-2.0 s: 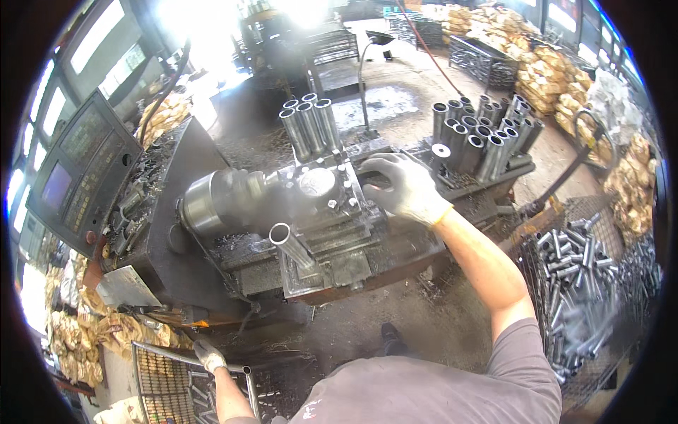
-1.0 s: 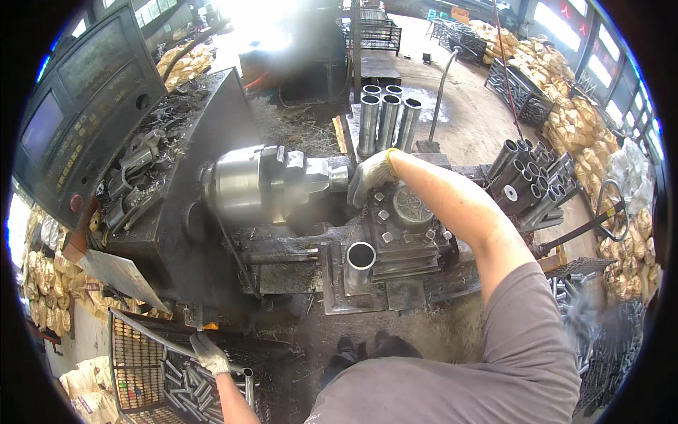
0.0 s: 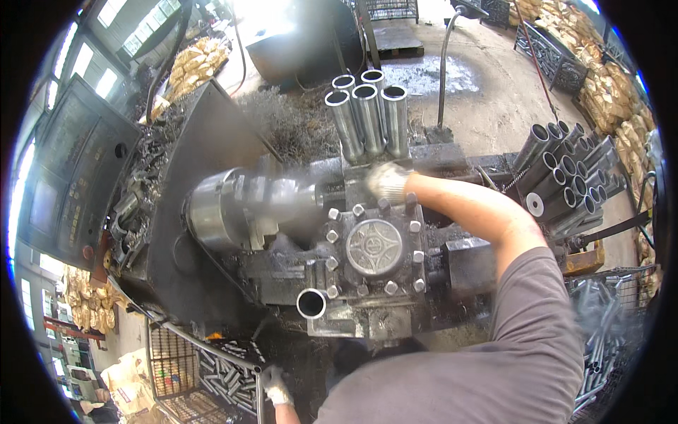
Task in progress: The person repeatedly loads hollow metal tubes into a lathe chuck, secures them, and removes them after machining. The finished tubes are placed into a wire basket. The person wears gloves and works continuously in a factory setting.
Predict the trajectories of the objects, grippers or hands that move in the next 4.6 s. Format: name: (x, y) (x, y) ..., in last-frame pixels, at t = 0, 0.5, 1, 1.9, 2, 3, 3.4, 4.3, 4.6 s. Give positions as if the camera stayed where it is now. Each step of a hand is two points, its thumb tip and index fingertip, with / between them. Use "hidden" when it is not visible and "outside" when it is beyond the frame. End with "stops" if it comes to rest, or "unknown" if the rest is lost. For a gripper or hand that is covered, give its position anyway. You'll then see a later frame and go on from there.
hollow steel tube: (321, 306) (298, 300) (224, 218) (329, 290) (328, 289) (330, 284) (330, 284) (285, 319) (310, 313)
hollow steel tube: (321, 196) (321, 196) (321, 196) (326, 179) (328, 176) (324, 331) (393, 330) (381, 339) (381, 339)
split metal clamping sleeve: (305, 195) (305, 195) (305, 195) (336, 173) (338, 169) (317, 334) (325, 326) (302, 317) (303, 310)
left hand: (273, 366)/(274, 366) (329, 301)/(316, 287) (255, 222)/(234, 216) (348, 294)/(333, 278) (348, 293)/(332, 277) (303, 314)/(314, 309) (322, 320)/(305, 295) (249, 295)/(280, 289) (282, 283)/(307, 273)
right hand: (386, 196)/(384, 193) (450, 179)/(450, 174) (344, 181)/(341, 168) (365, 179)/(361, 160) (368, 173)/(362, 154) (347, 358)/(354, 336) (380, 330)/(391, 305) (308, 317)/(323, 303) (281, 343)/(301, 312)

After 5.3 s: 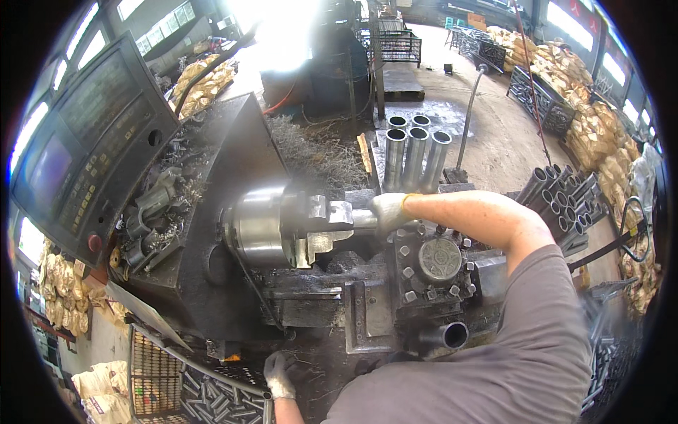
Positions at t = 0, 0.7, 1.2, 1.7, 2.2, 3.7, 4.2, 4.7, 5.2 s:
hollow steel tube: (360, 219) (349, 209) (356, 215) (356, 215) (356, 215) hidden hidden hidden hidden
split metal clamping sleeve: (366, 219) (341, 210) (337, 216) (337, 216) (337, 216) hidden hidden hidden hidden
left hand: (280, 352)/(280, 349) (216, 361)/(226, 369) (195, 362)/(181, 360) (119, 216)/(100, 202) (327, 402)/(327, 399) outside outside unknown
right hand: (384, 238)/(381, 218) (357, 230)/(357, 216) (448, 216)/(448, 184) (499, 307)/(503, 288) (444, 341)/(450, 306) unknown

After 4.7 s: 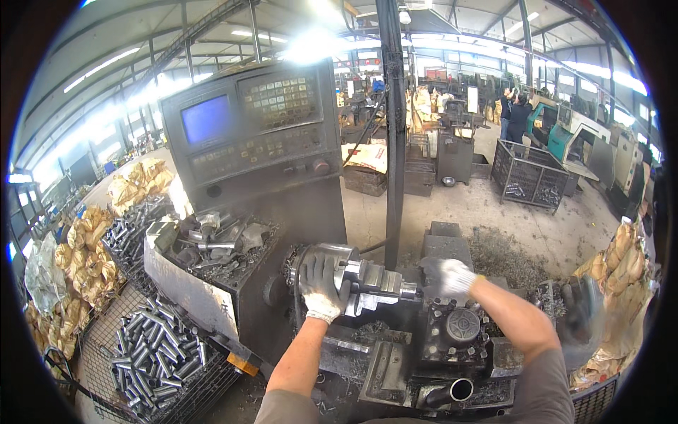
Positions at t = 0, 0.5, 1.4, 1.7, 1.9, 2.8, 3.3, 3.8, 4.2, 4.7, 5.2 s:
hollow steel tube: (450, 393) (450, 393) (450, 393) (450, 393) (450, 393) (344, 395) (360, 365) (422, 282) (406, 290) stops
hollow steel tube: (409, 290) (406, 289) (415, 342) (373, 380) (380, 386) hidden hidden hidden hidden hidden hidden
split metal clamping sleeve: (392, 284) (392, 284) (434, 353) (382, 393) (376, 397) (378, 379) (362, 361) (428, 281) (409, 291) (392, 283) (393, 283)
left hand: (342, 284)/(326, 261) (348, 284)/(331, 261) (373, 338)/(353, 294) (384, 378)/(384, 372) (375, 380)/(383, 377) (346, 370)/(363, 381) (334, 342)/(364, 336) (385, 251)/(381, 237) (316, 367)/(317, 362) (228, 370)/(236, 377) (237, 365)/(224, 352)
right hand: (425, 295)/(421, 270) (411, 309)/(414, 297) (417, 363)/(454, 323) (373, 412)/(401, 384) (381, 416)/(398, 402) (379, 397)/(397, 376) (351, 378)/(372, 366) (441, 289)/(440, 274) (412, 308)/(415, 291) (406, 303)/(406, 288) (434, 337)/(434, 319)

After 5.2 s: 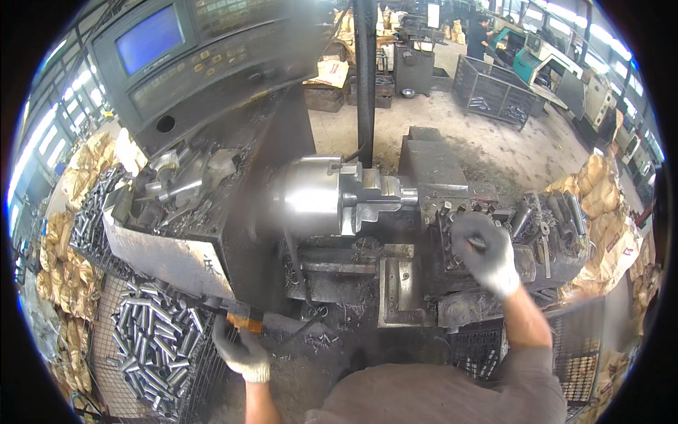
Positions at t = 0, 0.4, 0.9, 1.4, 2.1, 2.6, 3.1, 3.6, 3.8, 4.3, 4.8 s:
hollow steel tube: hidden hidden hidden hidden hidden (135, 341) (135, 341) (134, 345) (140, 368) outside hidden
hollow steel tube: hidden hidden hidden hidden hidden hidden (140, 345) (141, 346) (140, 365) outside hidden
left hand: (240, 327)/(221, 317) (276, 113)/(253, 78) (328, 300)/(325, 294) outside outside outside outside outside (189, 421)/(196, 423) outside unknown
right hand: (456, 246)/(455, 226) (439, 332)/(440, 318) (395, 351)/(390, 337) outside outside (205, 411)/(201, 405) (141, 339)/(146, 339) (137, 341)/(139, 340) (141, 362)/(141, 358) outside unknown

